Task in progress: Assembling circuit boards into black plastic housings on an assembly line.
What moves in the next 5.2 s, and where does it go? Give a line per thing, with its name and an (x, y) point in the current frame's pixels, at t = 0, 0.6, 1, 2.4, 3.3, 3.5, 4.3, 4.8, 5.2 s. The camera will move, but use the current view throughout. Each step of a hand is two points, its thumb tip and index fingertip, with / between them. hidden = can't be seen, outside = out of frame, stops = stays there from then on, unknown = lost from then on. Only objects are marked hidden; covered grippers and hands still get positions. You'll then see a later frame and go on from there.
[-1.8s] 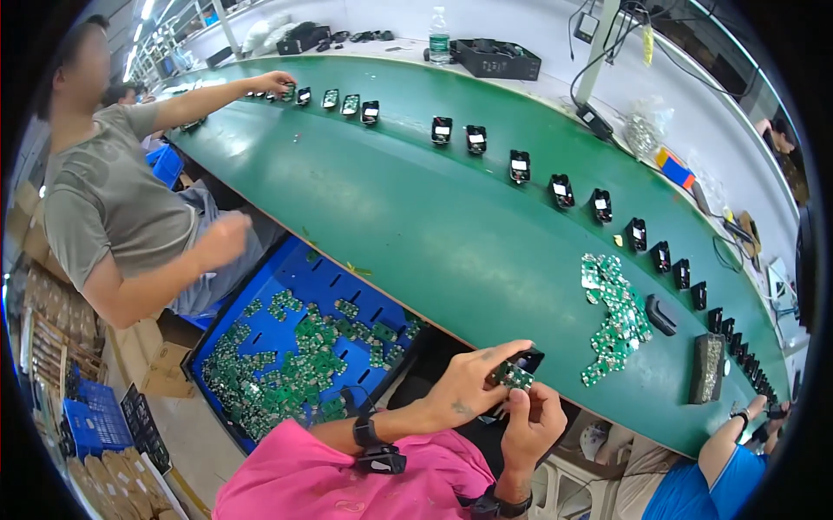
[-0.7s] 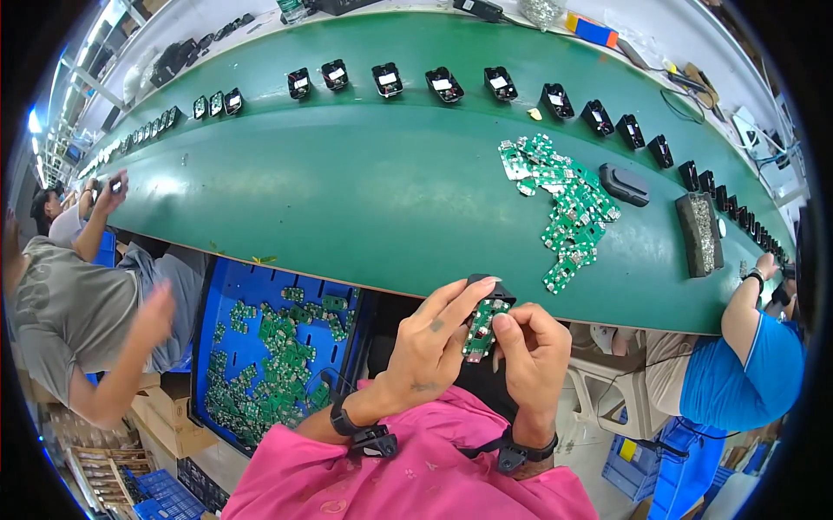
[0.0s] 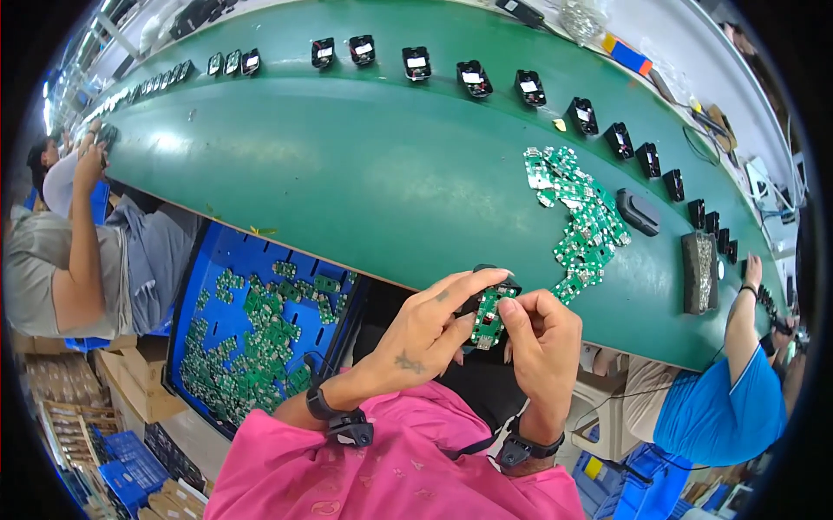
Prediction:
black plastic housing: (492, 295) (482, 291) (484, 287) (423, 198) (288, 52) stops
green circuit board: (491, 316) (479, 297) (483, 289) (418, 196) (289, 51) stops
black plastic housing: (323, 53) (323, 53) (323, 53) (323, 53) (323, 53) (323, 53) (474, 241) (488, 234) (488, 234)
green circuit board: hidden hidden hidden hidden hidden hidden (565, 298) (542, 302) (476, 276)
left hand: (462, 319)/(497, 271) (464, 303)/(482, 266) (465, 293)/(474, 261) (411, 192)/(433, 206) (286, 49)/(281, 57) (304, 51)/(292, 36) (453, 273)/(482, 209) (517, 334)/(526, 277) (484, 275)/(478, 269)
right hand: (504, 301)/(508, 316) (493, 291)/(501, 304) (495, 286)/(502, 254) (471, 239)/(472, 224) (461, 250)/(464, 247) (463, 253)/(467, 249) (561, 294)/(586, 280) (549, 308)/(566, 294) (485, 309)/(492, 306)

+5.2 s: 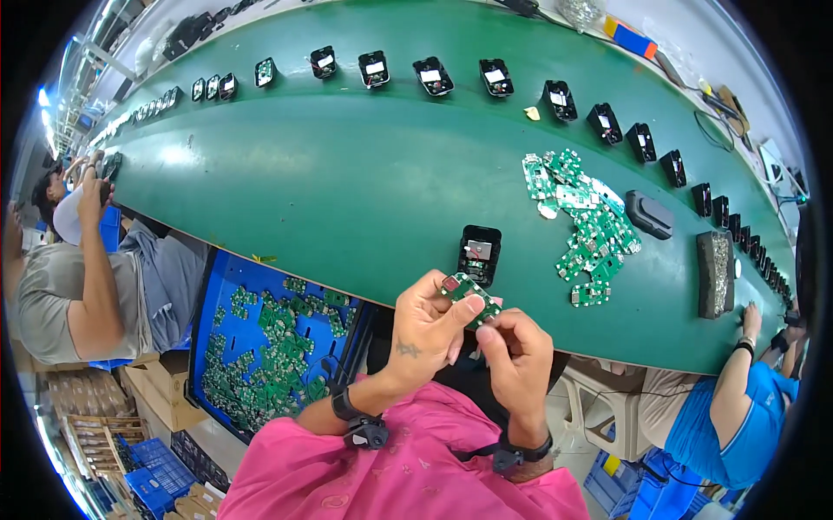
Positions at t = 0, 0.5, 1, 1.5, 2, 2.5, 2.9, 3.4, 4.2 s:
black plastic housing: (479, 255) (479, 255) (479, 255) (491, 262) (498, 273) (496, 286) (499, 290) (504, 291) (505, 279)
green circuit board: (470, 299) (478, 254) (483, 255) (476, 264) (493, 290) (494, 310) (497, 313) (501, 312) (501, 302)
left hand: (475, 300)/(471, 292) (446, 286)/(445, 293) (466, 263)/(463, 219) (477, 274)/(488, 234) (480, 302)/(485, 245) (478, 316)/(484, 255) (480, 322)/(487, 261) (484, 316)/(502, 264) (482, 311)/(502, 246)
right hand: (481, 331)/(488, 327) (497, 266)/(503, 282) (503, 263)/(509, 275) (500, 267)/(507, 263) (487, 317)/(494, 316) (508, 323)/(513, 326) (510, 325)/(511, 330) (510, 327)/(515, 329) (514, 319)/(514, 315)

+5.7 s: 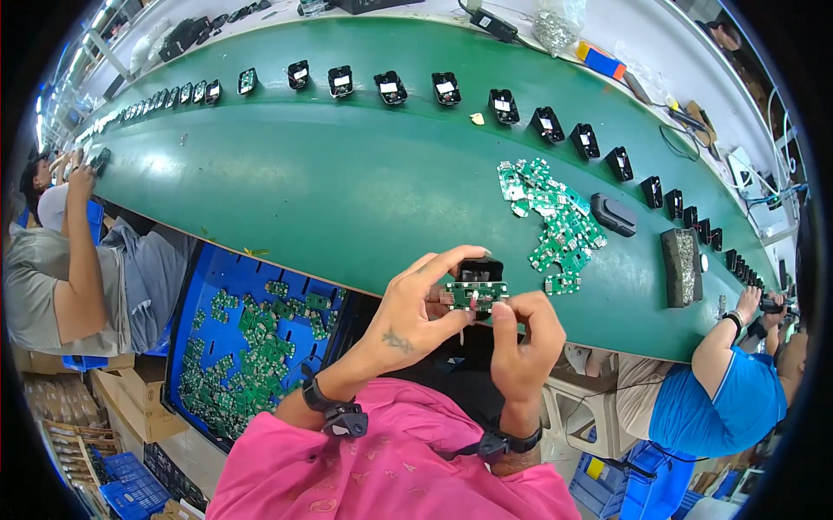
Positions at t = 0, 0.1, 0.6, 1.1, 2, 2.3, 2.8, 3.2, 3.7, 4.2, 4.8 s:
black plastic housing: (479, 278) (480, 278) (499, 296) (498, 296) (503, 298) (499, 296) (503, 288) (471, 255) (464, 250) (450, 245) (211, 73)
green circuit board: (476, 295) (475, 296) (490, 317) (507, 308) (503, 303) (498, 299) (499, 289) (472, 255) (464, 251) (449, 244) (210, 73)
left hand: (469, 314)/(481, 252) (470, 308)/(480, 247) (487, 322)/(509, 259) (480, 301)/(506, 251) (485, 311)/(510, 275) (484, 299)/(498, 268) (485, 288)/(498, 257) (462, 248)/(467, 247) (452, 253)/(461, 230) (436, 276)/(440, 200) (254, 105)/(245, 76)
right hand: (497, 303)/(502, 309) (487, 310)/(493, 313) (528, 303)/(513, 319) (521, 298)/(515, 324) (512, 303)/(515, 314) (508, 296)/(514, 295) (512, 281)/(511, 258) (496, 246)/(480, 234) (485, 241)/(468, 231) (455, 239)/(462, 212) (425, 254)/(429, 244)

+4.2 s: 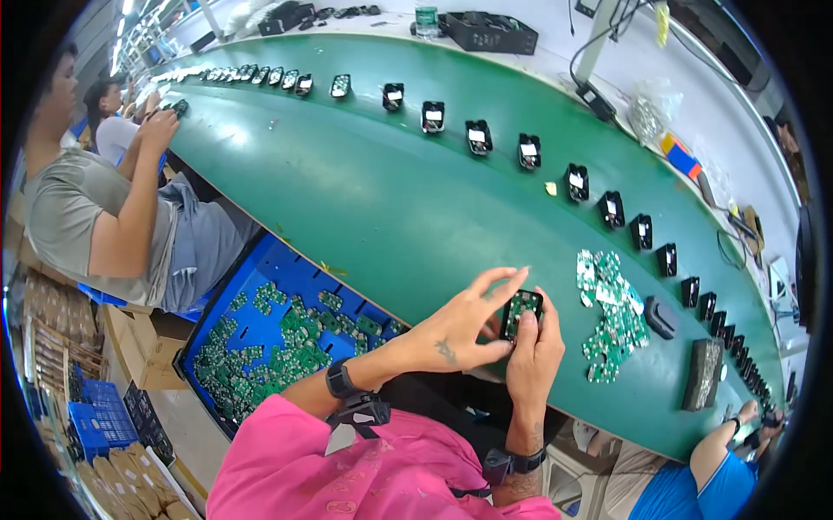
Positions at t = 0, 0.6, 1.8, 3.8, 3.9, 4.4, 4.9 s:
black plastic housing: (521, 317) (338, 76) (391, 87) stops
green circuit board: (521, 316) (337, 75) (390, 85) stops
black plastic housing: (393, 96) (393, 96) (368, 90) (509, 302) (509, 302) (520, 304) (533, 316)
green circuit board: hidden hidden hidden (505, 300) (505, 299) (510, 305) (517, 328)
left hand: (501, 342)/(525, 274) (350, 114)/(348, 82) (364, 104)/(375, 75) (477, 311)/(475, 281) (482, 305)/(482, 273) (509, 316)/(523, 281) (518, 333)/(534, 296)
right hand: (527, 312)/(536, 288) (491, 316)/(496, 306) (484, 312)/(488, 307) (519, 304)/(523, 303) (520, 302)/(527, 300) (533, 309)/(547, 301) (532, 330)/(537, 324)

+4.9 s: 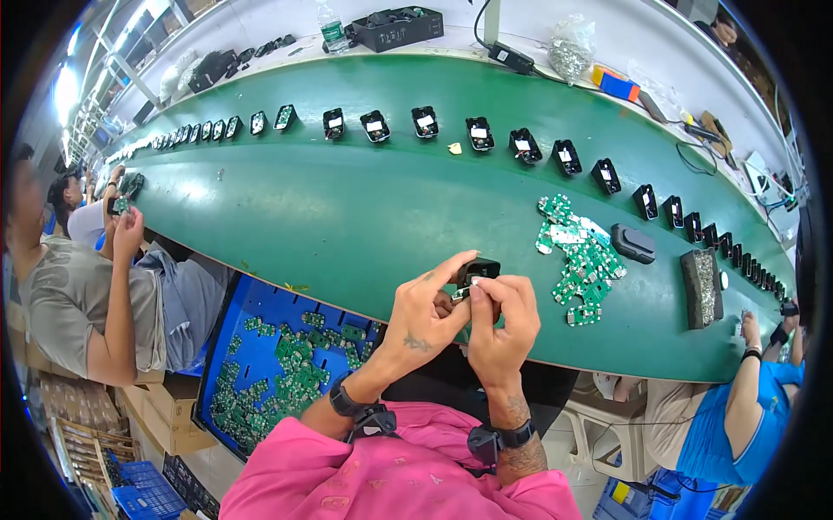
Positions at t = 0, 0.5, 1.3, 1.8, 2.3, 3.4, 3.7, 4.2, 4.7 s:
black plastic housing: (478, 277) (483, 278) (506, 286) (515, 287) (521, 295) (505, 314) (514, 323) (529, 327) (521, 321)
green circuit board: (463, 292) (483, 297) (504, 312) (512, 311) (511, 325) (500, 330) (516, 335) (520, 354) (520, 341)
left hand: (466, 297)/(471, 256) (472, 308)/(470, 256) (491, 321)/(498, 263) (498, 322)/(512, 263) (492, 328)/(526, 281) (505, 347)/(502, 291) (510, 349)/(512, 294) (504, 344)/(527, 304) (500, 343)/(520, 299)
right hand: (474, 289)/(477, 282) (491, 312)/(497, 311) (517, 327)/(517, 325) (523, 332)/(525, 320) (526, 334)/(526, 329) (522, 339)/(528, 345) (526, 342)/(524, 352) (530, 343)/(530, 354) (533, 326)/(532, 338)

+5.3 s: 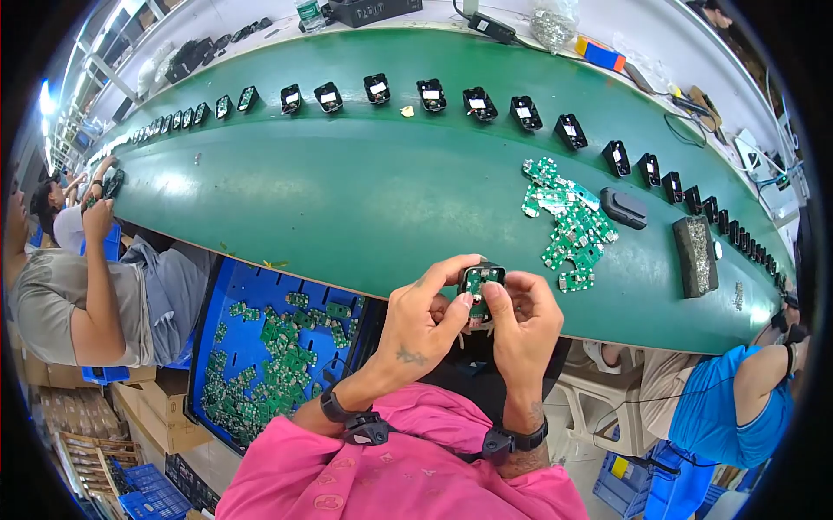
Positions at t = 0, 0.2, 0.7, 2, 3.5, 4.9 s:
black plastic housing: (482, 289) (486, 288) (490, 287) (461, 259) (261, 87) (261, 87)
green circuit board: (479, 292) (485, 292) (489, 290) (456, 260) (260, 86) (260, 86)
left hand: (464, 301)/(471, 261) (469, 296)/(477, 255) (475, 296)/(486, 259) (454, 262)/(463, 239) (269, 114)/(266, 80) (422, 305)/(407, 241)
right hand: (494, 284)/(498, 286) (498, 281)/(498, 264) (500, 283)/(500, 265) (477, 253)/(475, 227) (447, 273)/(451, 266) (468, 297)/(474, 291)

